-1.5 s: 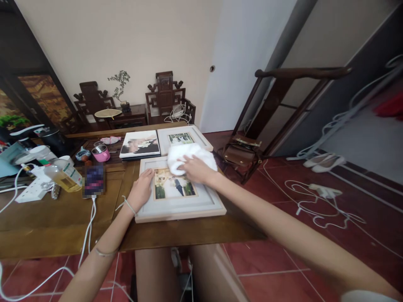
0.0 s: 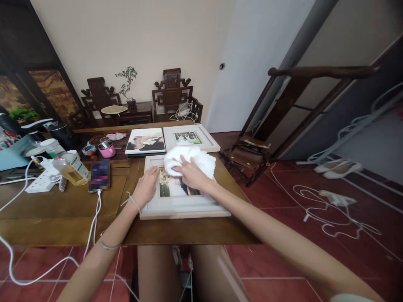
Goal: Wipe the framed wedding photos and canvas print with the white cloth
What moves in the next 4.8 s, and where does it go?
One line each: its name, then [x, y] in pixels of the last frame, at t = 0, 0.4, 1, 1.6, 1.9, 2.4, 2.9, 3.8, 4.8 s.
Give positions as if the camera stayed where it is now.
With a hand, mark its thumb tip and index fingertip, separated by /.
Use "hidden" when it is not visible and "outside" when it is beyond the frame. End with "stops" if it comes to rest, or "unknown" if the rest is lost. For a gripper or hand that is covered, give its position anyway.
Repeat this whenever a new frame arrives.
white cloth: [190, 164] [196, 196] [183, 173] [180, 161] [185, 188] [182, 177] [192, 167] [221, 188] [241, 193]
framed wedding photo with golden backdrop: [179, 182] [177, 181] [178, 182] [178, 182] [179, 182] [177, 182] [178, 182] [177, 182] [167, 185]
left hand: [149, 182]/[161, 170] [150, 182]/[159, 169] [151, 180]/[161, 169] [151, 182]/[162, 169] [153, 180]/[162, 169] [151, 180]/[163, 169] [157, 172]/[159, 164] [152, 174]/[156, 169] [135, 188]/[133, 190]
right hand: [188, 177]/[171, 171] [205, 208]/[180, 216] [186, 188]/[166, 188] [176, 176]/[164, 175] [180, 205]/[166, 203] [184, 191]/[166, 193] [187, 181]/[171, 177] [244, 215]/[215, 210] [246, 211]/[241, 223]

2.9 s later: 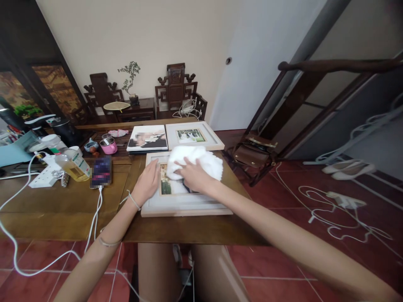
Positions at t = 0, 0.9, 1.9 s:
white cloth: [195, 164] [224, 187] [246, 193]
framed wedding photo with golden backdrop: [180, 180] [179, 179] [169, 183]
left hand: [158, 169]/[160, 161] [154, 171]/[158, 166] [136, 185]/[134, 186]
right hand: [189, 178]/[173, 174] [248, 215]/[218, 209] [250, 211]/[245, 224]

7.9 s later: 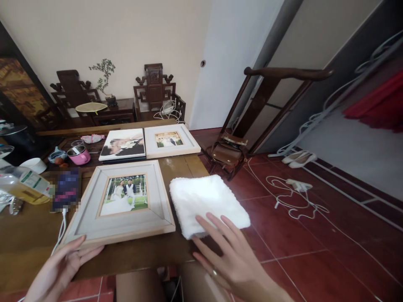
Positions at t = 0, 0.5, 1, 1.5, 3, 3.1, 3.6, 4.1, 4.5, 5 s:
white cloth: [207, 205] [219, 188] [217, 175] [186, 178] [178, 164] [179, 169] [192, 205] [181, 179] [186, 224] [175, 172]
framed wedding photo with green garden: [125, 195] [128, 196] [141, 196] [153, 195] stops
left hand: [87, 237]/[85, 235] [91, 245]/[89, 242] [109, 241]/[109, 232] [120, 213]/[110, 209] [119, 201]/[130, 186] stops
right hand: [202, 244]/[200, 243] [221, 177]/[226, 164] [227, 168]/[222, 164] [190, 191]/[175, 190] [174, 173]/[163, 169] [176, 181]/[164, 179] [190, 224]/[166, 216] [180, 193]/[163, 191] [190, 245]/[162, 241] [175, 186]/[158, 185]

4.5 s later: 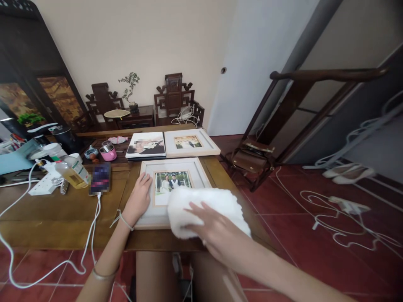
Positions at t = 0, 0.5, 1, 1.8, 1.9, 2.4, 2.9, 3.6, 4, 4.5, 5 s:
white cloth: [207, 213] [196, 169] [212, 181] [213, 204] [206, 183] [215, 200] [183, 175] [206, 199] [215, 199] [206, 165] [219, 180]
right hand: [210, 231]/[183, 225] [195, 182]/[178, 180] [221, 194]/[190, 190] [210, 222]/[187, 218] [204, 196]/[184, 192] [212, 214]/[193, 214] [176, 192]/[162, 190] [198, 216]/[187, 219] [208, 216]/[192, 218] [208, 175]/[193, 176] [227, 195]/[202, 188]

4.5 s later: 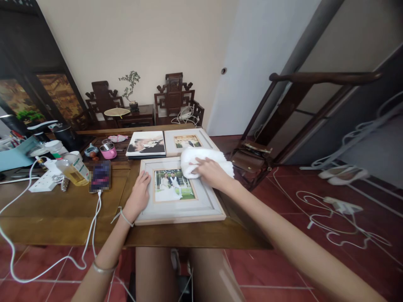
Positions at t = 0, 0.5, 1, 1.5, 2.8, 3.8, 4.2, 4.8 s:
white cloth: [205, 164] [218, 179] [183, 160] [182, 164] [217, 161] [198, 161] [209, 203] [190, 165]
right hand: [207, 174]/[192, 174] [225, 192]/[201, 186] [177, 170]/[171, 172] [176, 172]/[166, 173] [224, 176]/[199, 171] [195, 174]/[180, 168] [209, 220]/[183, 222] [186, 178]/[174, 176]

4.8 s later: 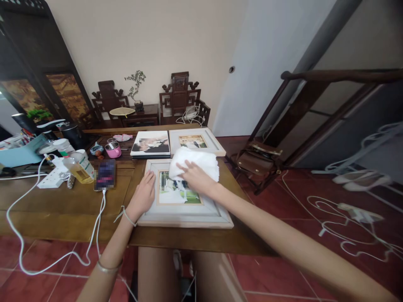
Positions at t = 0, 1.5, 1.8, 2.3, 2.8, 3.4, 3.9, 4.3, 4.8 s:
white cloth: [194, 165] [180, 164] [175, 187] [223, 206] [191, 205] [242, 189] [215, 175] [229, 206] [217, 177]
left hand: [152, 186]/[158, 175] [154, 181]/[156, 170] [147, 176]/[150, 167] [154, 184]/[158, 176] [154, 185]/[159, 176] [157, 186]/[160, 178] [157, 186]/[160, 179] [156, 186]/[162, 179] [148, 189]/[160, 177]
right hand: [190, 178]/[177, 176] [173, 178]/[162, 176] [165, 207]/[157, 204] [219, 229]/[196, 225] [183, 232]/[170, 228] [255, 202]/[224, 201] [215, 188]/[196, 185] [229, 225]/[205, 216] [218, 193]/[199, 187]

